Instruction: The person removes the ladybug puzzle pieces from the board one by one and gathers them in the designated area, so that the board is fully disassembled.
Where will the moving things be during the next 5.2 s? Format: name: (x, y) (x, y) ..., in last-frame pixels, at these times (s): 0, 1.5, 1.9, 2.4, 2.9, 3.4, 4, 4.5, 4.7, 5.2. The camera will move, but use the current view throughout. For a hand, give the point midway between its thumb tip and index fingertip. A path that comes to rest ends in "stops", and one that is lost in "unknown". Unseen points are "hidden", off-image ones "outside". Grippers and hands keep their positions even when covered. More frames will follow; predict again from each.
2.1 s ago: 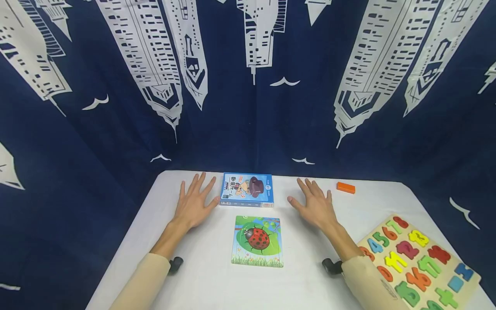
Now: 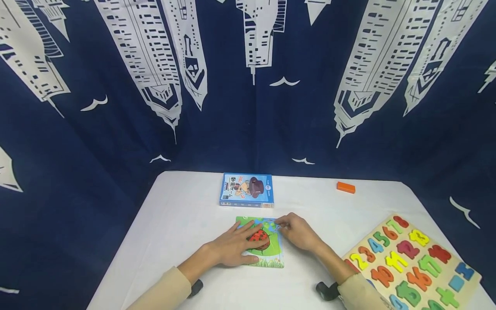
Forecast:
blue and green corner puzzle piece: (272, 226) (271, 225) (280, 224) (302, 224) (319, 224) (323, 223) stops
right hand: (283, 226) (280, 221) (288, 218) (310, 219) (326, 218) stops

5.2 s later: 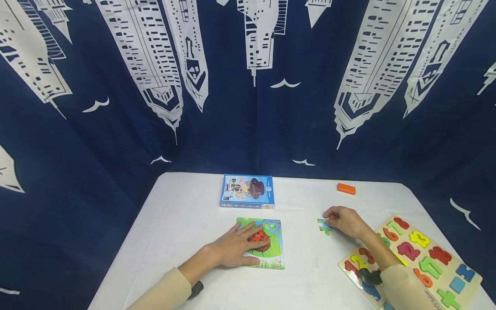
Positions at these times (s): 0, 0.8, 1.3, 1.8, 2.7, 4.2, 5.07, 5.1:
blue, green and red edge puzzle piece: (260, 223) (260, 223) (260, 223) (260, 223) (259, 226) (260, 224) (291, 222) (293, 222)
left hand: (270, 251) (260, 247) (259, 249) unknown
right hand: (330, 220) (297, 220) (273, 228) (269, 227) (267, 224) (268, 220) (299, 217) (300, 217)

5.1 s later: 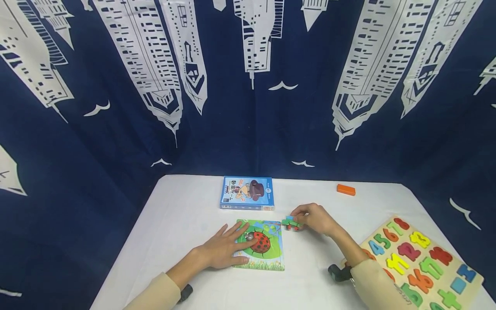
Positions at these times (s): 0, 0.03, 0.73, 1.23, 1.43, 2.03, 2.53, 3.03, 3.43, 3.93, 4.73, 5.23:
blue, green and red edge puzzle piece: (291, 223) (292, 223) (305, 223) (306, 223) (306, 223) (309, 225) stops
right hand: (298, 218) (299, 218) (311, 218) (312, 218) (312, 219) (314, 219) (315, 219) (315, 220) (314, 220) (300, 216) (260, 231) (257, 233)

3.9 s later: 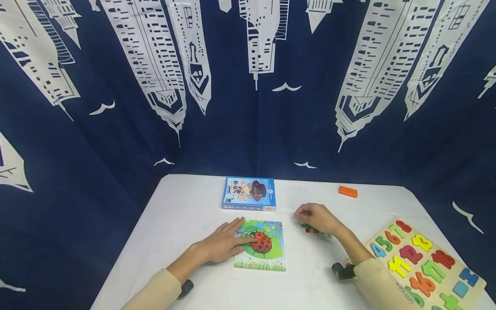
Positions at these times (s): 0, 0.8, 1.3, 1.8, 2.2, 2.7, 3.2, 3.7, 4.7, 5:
green corner puzzle piece with ladybug eye: (247, 227) (247, 227) (247, 228) (246, 227) (246, 226) (248, 226) (259, 222) (279, 219) (295, 225) (295, 225)
right hand: (301, 217) (261, 232) (259, 233) (257, 229) (256, 224) (256, 222) (267, 217) (287, 213) (301, 220) (301, 220)

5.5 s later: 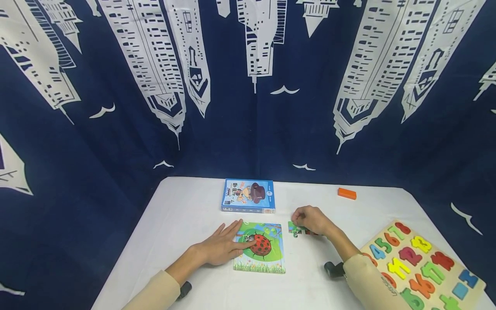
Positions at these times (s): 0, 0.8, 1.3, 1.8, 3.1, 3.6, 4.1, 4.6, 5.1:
right hand: (299, 222) (299, 222) (299, 223) (287, 237) (282, 247) stops

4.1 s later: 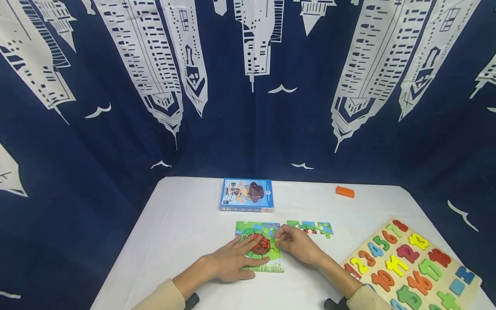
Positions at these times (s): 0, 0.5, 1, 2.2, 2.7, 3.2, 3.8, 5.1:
red and green side puzzle piece: (271, 245) (271, 245) (271, 244) (287, 239) (317, 242) (330, 243) stops
right hand: (281, 241) (281, 242) (281, 242) (297, 234) (325, 235) (339, 238) stops

